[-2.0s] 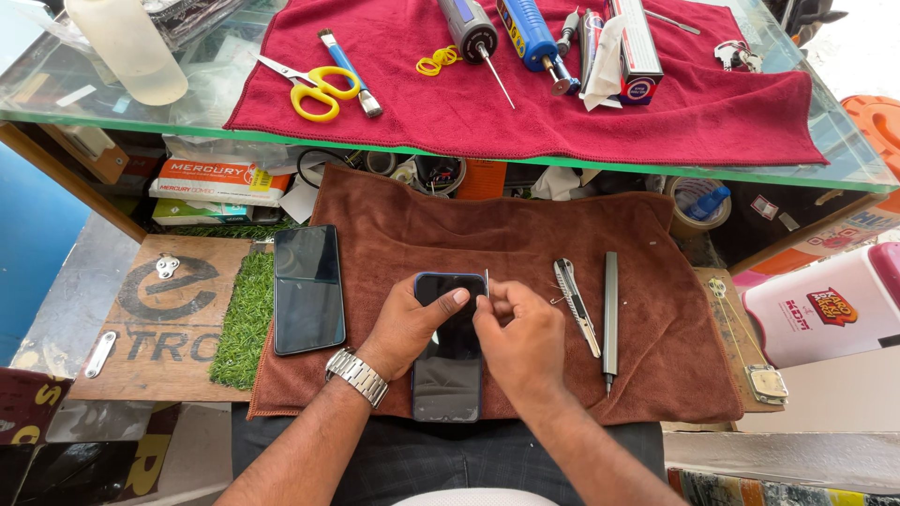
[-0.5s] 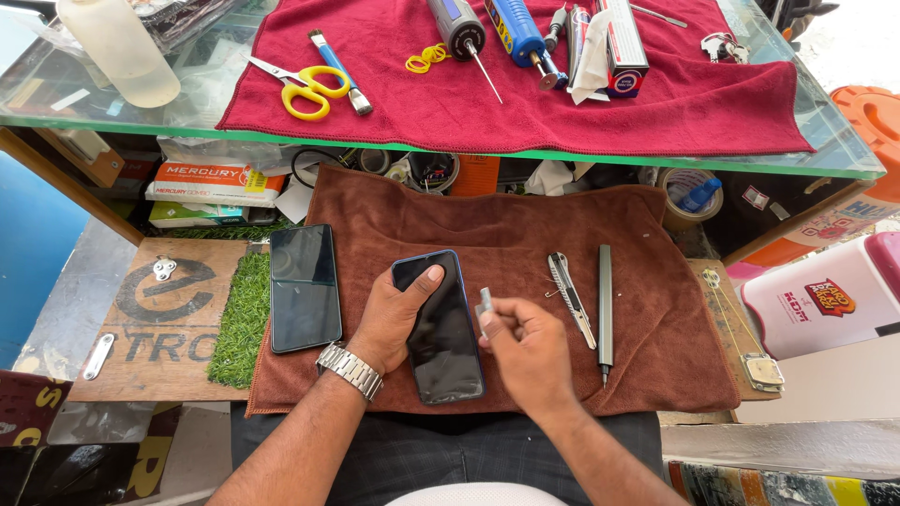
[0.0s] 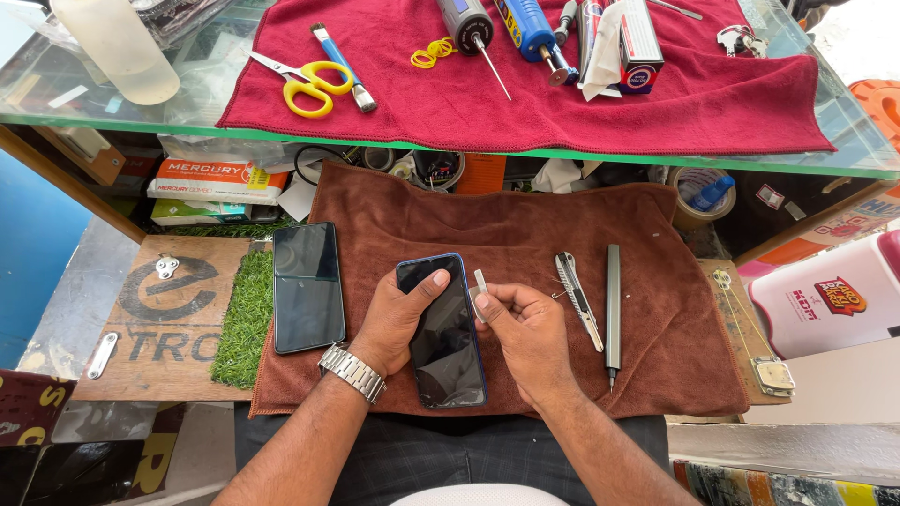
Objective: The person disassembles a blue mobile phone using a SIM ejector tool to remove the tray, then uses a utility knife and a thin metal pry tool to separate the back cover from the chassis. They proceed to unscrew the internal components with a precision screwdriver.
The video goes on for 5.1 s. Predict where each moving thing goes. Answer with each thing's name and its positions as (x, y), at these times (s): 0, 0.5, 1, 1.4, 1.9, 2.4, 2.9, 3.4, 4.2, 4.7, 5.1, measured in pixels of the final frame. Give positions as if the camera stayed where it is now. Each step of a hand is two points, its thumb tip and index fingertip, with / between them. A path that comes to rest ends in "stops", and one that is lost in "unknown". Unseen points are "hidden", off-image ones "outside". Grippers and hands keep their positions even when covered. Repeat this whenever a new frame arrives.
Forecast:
thin metal pry tool: (481, 282) (479, 283) (479, 285) (476, 284) (475, 292) (475, 297) (487, 308) (480, 305) (478, 310) (488, 326) (480, 331)
left hand: (442, 273)/(444, 277) (443, 274)/(447, 276) (441, 275)/(445, 278) (441, 275)/(444, 280) (453, 282)/(451, 279) (455, 284)/(452, 282) (438, 269)/(439, 269) (434, 266)/(436, 267) (443, 275)/(439, 269) (436, 268)/(430, 264) (439, 268)/(434, 264)
right hand: (481, 299)/(472, 291) (480, 298)/(470, 294) (481, 301)/(472, 296) (475, 298)/(468, 297) (473, 308)/(477, 314) (473, 314)/(479, 320) (483, 323)/(477, 318) (482, 318)/(468, 318) (474, 320)/(472, 327) (487, 340)/(484, 347) (478, 339)/(488, 345)

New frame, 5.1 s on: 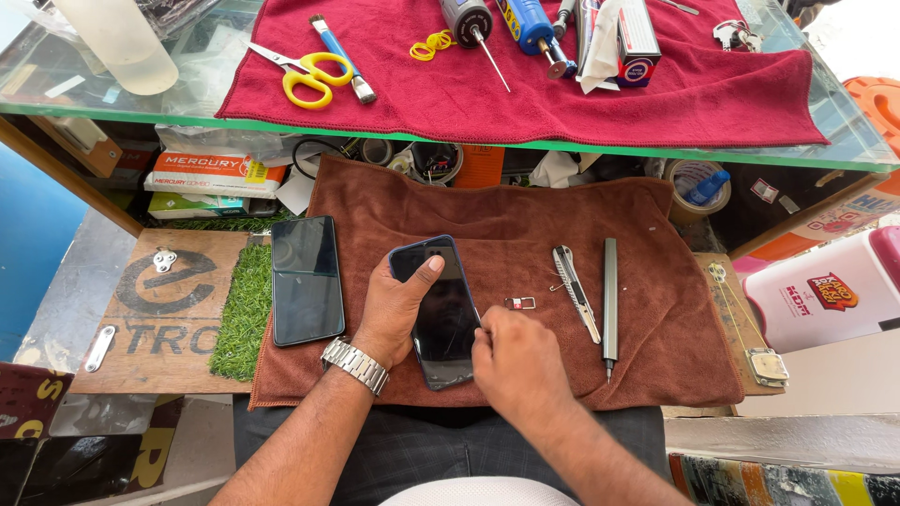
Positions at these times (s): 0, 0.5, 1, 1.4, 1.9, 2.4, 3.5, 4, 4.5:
blue smartphone: (440, 313) (441, 316) (439, 281) (483, 270) (502, 269) (498, 271) (503, 293) (524, 317) (525, 311)
thin metal pry tool: (480, 322) (482, 322) (528, 308) (559, 251) (544, 266) (542, 273) (543, 308) (550, 292) (554, 293)
left hand: (439, 260)/(433, 256) (440, 264)/(434, 259) (433, 237)/(439, 228) (482, 255)/(485, 262) (497, 267)/(484, 245) (495, 267)/(479, 249) (528, 322)/(489, 263) (543, 350)/(535, 296) (543, 346)/(530, 294)
right hand: (477, 330)/(487, 336) (479, 334)/(483, 343) (531, 321)/(519, 314) (565, 271)/(555, 251) (553, 280)/(542, 263) (551, 284)/(540, 270) (549, 321)/(553, 308) (557, 305)/(551, 290) (562, 307)/(556, 293)

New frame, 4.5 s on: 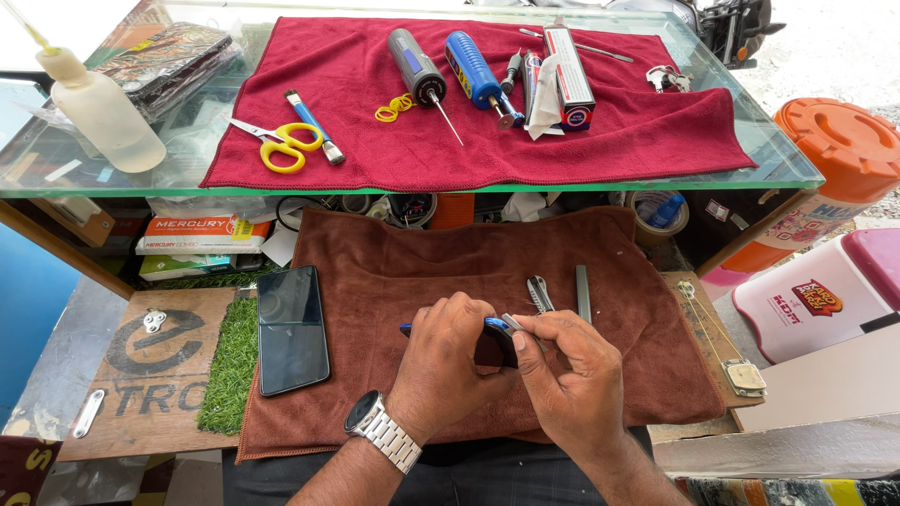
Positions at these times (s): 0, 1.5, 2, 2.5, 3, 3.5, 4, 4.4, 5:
blue smartphone: (492, 342) (507, 356) (463, 348) (432, 328) (434, 331) (443, 343) (434, 338) (431, 331) (447, 333)
thin metal pry tool: (510, 323) (523, 354) (523, 321) (501, 320) (502, 323) (499, 326) (498, 329) (497, 323) (505, 327)
black smartphone: (291, 330) (291, 330) (291, 330) (300, 306) hidden hidden hidden hidden hidden
left hand: (513, 374)/(495, 325) (519, 380)/(509, 332) (483, 385)/(478, 336) (333, 319)/(257, 267) (384, 200)/(344, 164) (437, 167)/(411, 143) (445, 169)/(428, 147) (443, 182)/(433, 160) (426, 298)/(378, 261)
right hand: (519, 335)/(513, 323) (529, 375)/(537, 366) (520, 343)/(505, 337) (486, 347)/(481, 336) (486, 350)/(484, 337) (486, 353)/(486, 342) (484, 354)/(486, 344) (482, 349)/(481, 339) (486, 358)/(487, 341)

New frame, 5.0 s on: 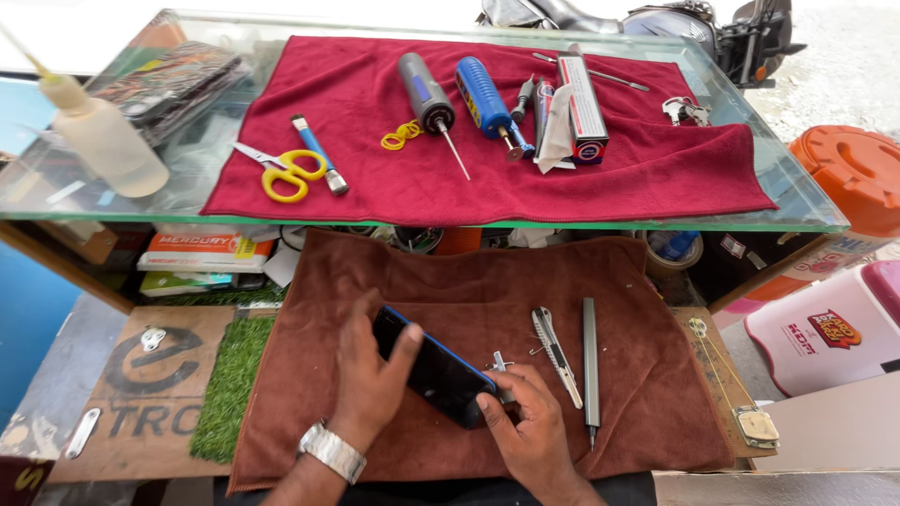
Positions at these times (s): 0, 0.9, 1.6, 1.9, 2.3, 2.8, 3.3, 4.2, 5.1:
blue smartphone: (437, 368) (421, 363) (421, 362) (419, 364) (419, 366) (417, 367) (412, 367) stops
thin metal pry tool: (499, 363) (484, 367) (478, 367) (469, 369) (469, 368) (478, 360) (446, 358) (439, 368) (434, 380)
left hand: (417, 331)/(367, 289) (409, 334)/(369, 308) (411, 336)/(369, 313) (411, 336)/(369, 315) (409, 338)/(369, 320) (403, 337)/(367, 320) (402, 339)/(367, 319) (390, 331)/(367, 320) (374, 350)/(364, 322)
right hand: (478, 397)/(480, 376) (489, 385)/(491, 366) (483, 380)/(482, 376) (478, 388)/(475, 380) (477, 384)/(477, 382) (489, 374)/(485, 356) (458, 370)/(453, 358) (448, 376)/(445, 373) (447, 390)/(438, 371)

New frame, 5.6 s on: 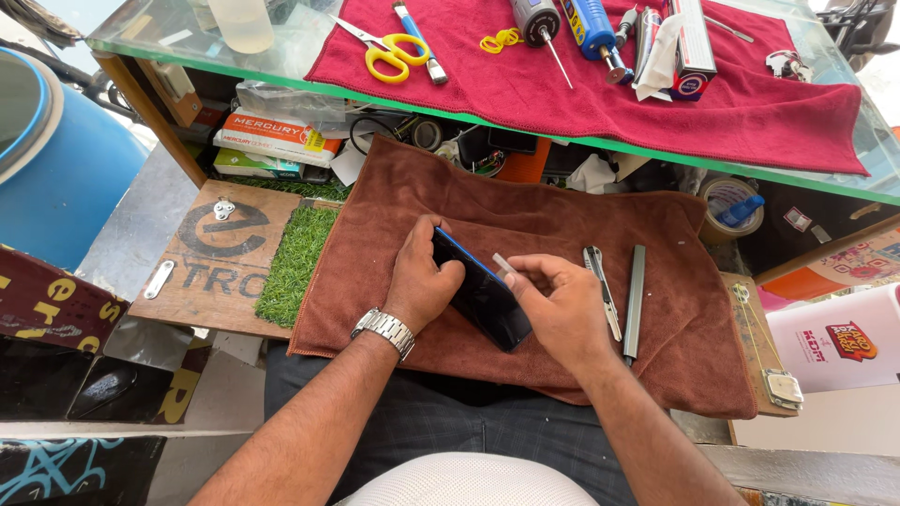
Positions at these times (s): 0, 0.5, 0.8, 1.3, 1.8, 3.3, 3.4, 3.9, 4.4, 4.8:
blue smartphone: (480, 290) (469, 281) (461, 271) (479, 293) (494, 285) (485, 247) (495, 246) (512, 255) (509, 255) (488, 243)
thin metal pry tool: (503, 264) (489, 270) (481, 273) (513, 276) (532, 281) (539, 280) (534, 277) (546, 272) (542, 270) (522, 274)
left hand: (450, 264)/(444, 232) (451, 266)/(445, 236) (451, 268)/(445, 237) (449, 269)/(443, 238) (475, 264)/(440, 209) (510, 275)/(481, 233) (514, 272)/(490, 235) (533, 309)/(497, 232) (523, 303)/(493, 234) (500, 272)/(499, 250)
right hand: (508, 274)/(504, 261) (491, 280)/(490, 274) (485, 291)/(483, 278) (519, 290)/(521, 277) (522, 297)/(507, 294) (516, 317)/(523, 288) (511, 328)/(519, 290) (529, 338)/(534, 274) (526, 330)/(531, 271) (511, 317)/(510, 268)

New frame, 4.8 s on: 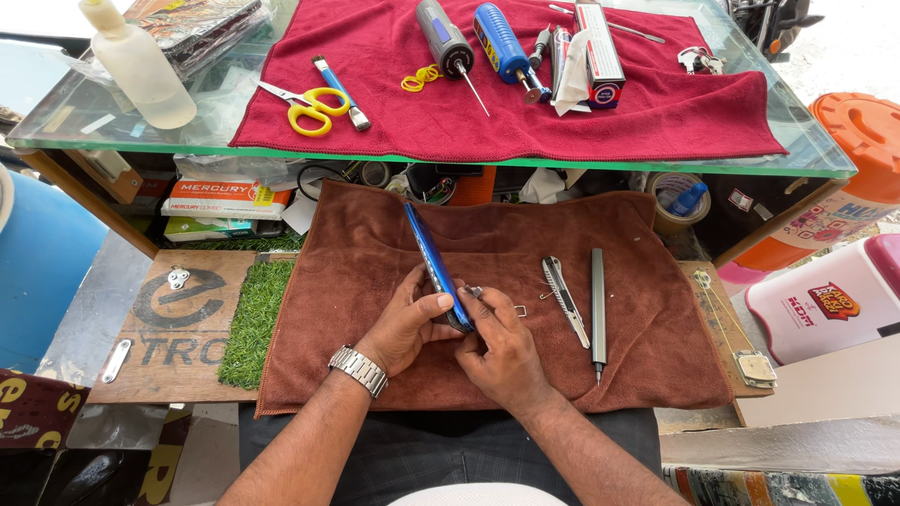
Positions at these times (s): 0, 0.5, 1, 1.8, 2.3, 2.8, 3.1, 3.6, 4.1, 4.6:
blue smartphone: (437, 268) (444, 273) (466, 294) (469, 297) (470, 297) (472, 298) (472, 297) (465, 293) (444, 288) (456, 293)
thin metal pry tool: (475, 292) (481, 287) (507, 211) (503, 209) (504, 210) (509, 213) (509, 212) (498, 207) (477, 281) (488, 280)
left hand: (449, 296)/(452, 272) (457, 324)/(435, 251) (482, 356)/(451, 256) (485, 361)/(455, 255) (490, 361)/(455, 256) (489, 365)/(457, 259) (486, 366)/(456, 258) (476, 355)/(451, 258) (443, 315)/(437, 262) (454, 323)/(447, 267)
right hand: (472, 336)/(462, 289) (478, 352)/(467, 292) (487, 278)/(487, 219) (490, 273)/(483, 227) (492, 277)/(485, 227) (496, 266)/(491, 231) (497, 258)/(493, 233) (479, 263)/(480, 224) (452, 350)/(461, 288) (472, 351)/(476, 287)

